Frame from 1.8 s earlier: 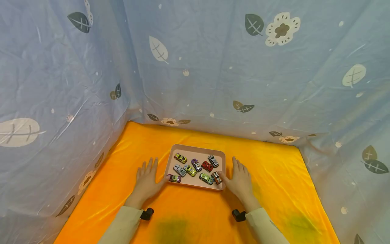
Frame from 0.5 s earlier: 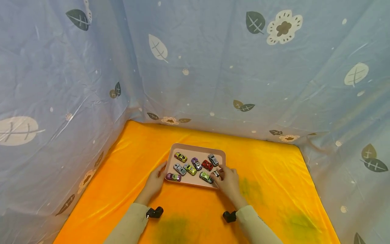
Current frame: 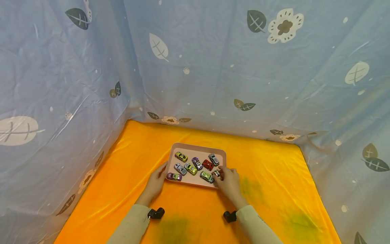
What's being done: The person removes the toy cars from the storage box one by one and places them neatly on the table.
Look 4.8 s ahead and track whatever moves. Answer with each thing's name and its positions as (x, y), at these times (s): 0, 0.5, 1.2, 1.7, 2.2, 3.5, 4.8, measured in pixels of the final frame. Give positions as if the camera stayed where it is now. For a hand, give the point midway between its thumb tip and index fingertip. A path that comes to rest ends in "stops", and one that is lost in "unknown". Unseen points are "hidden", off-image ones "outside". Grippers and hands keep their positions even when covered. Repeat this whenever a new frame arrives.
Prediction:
red and white toy car: (218, 174) (218, 175) (219, 169) (232, 163) (240, 161) stops
right hand: (217, 173) (217, 174) (220, 168) (232, 162) (241, 161) (239, 162) (217, 166)

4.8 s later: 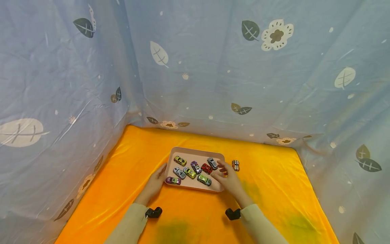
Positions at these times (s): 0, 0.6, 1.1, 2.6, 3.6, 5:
green toy car: (204, 180) (204, 180) (204, 178) (207, 174) (229, 169) (245, 165)
right hand: (215, 169) (203, 175) (202, 177) (206, 175) (230, 168) (248, 164)

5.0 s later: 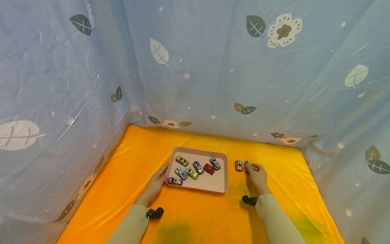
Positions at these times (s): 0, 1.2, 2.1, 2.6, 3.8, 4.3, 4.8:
right hand: (252, 165) (251, 165) (251, 164) (232, 163) (216, 162) stops

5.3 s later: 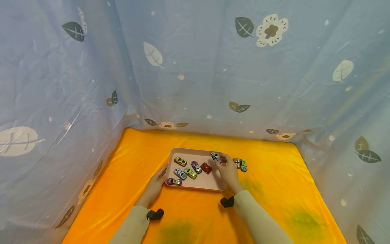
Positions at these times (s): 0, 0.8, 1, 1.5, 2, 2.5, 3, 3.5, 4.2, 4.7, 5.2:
silver toy car with dark windows: (216, 157) (241, 160) (247, 161) (254, 164) (252, 164) stops
right hand: (217, 158) (243, 162) (249, 163) (257, 166) (256, 165) (255, 165) (255, 165) (255, 165) (242, 161) (227, 161) (213, 163)

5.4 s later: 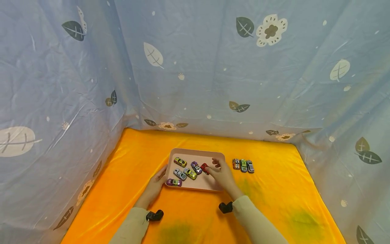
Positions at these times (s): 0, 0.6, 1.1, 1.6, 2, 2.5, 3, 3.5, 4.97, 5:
red toy car: (205, 168) (206, 168) (207, 168) (207, 168) (211, 163) (231, 161) (245, 164) (254, 165) (257, 166) (257, 166)
right hand: (210, 164) (207, 167) (207, 170) (208, 170) (212, 166) (231, 163) (246, 165) (256, 166) (261, 167) (261, 167)

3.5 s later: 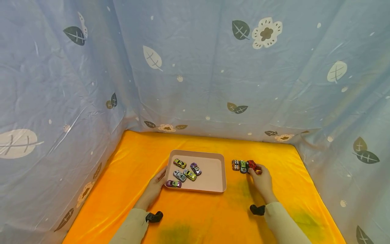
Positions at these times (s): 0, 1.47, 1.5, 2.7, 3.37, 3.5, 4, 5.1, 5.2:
right hand: (255, 167) (260, 168) (260, 168) (258, 165) (235, 160) (231, 160) (215, 159) (202, 166) (201, 167)

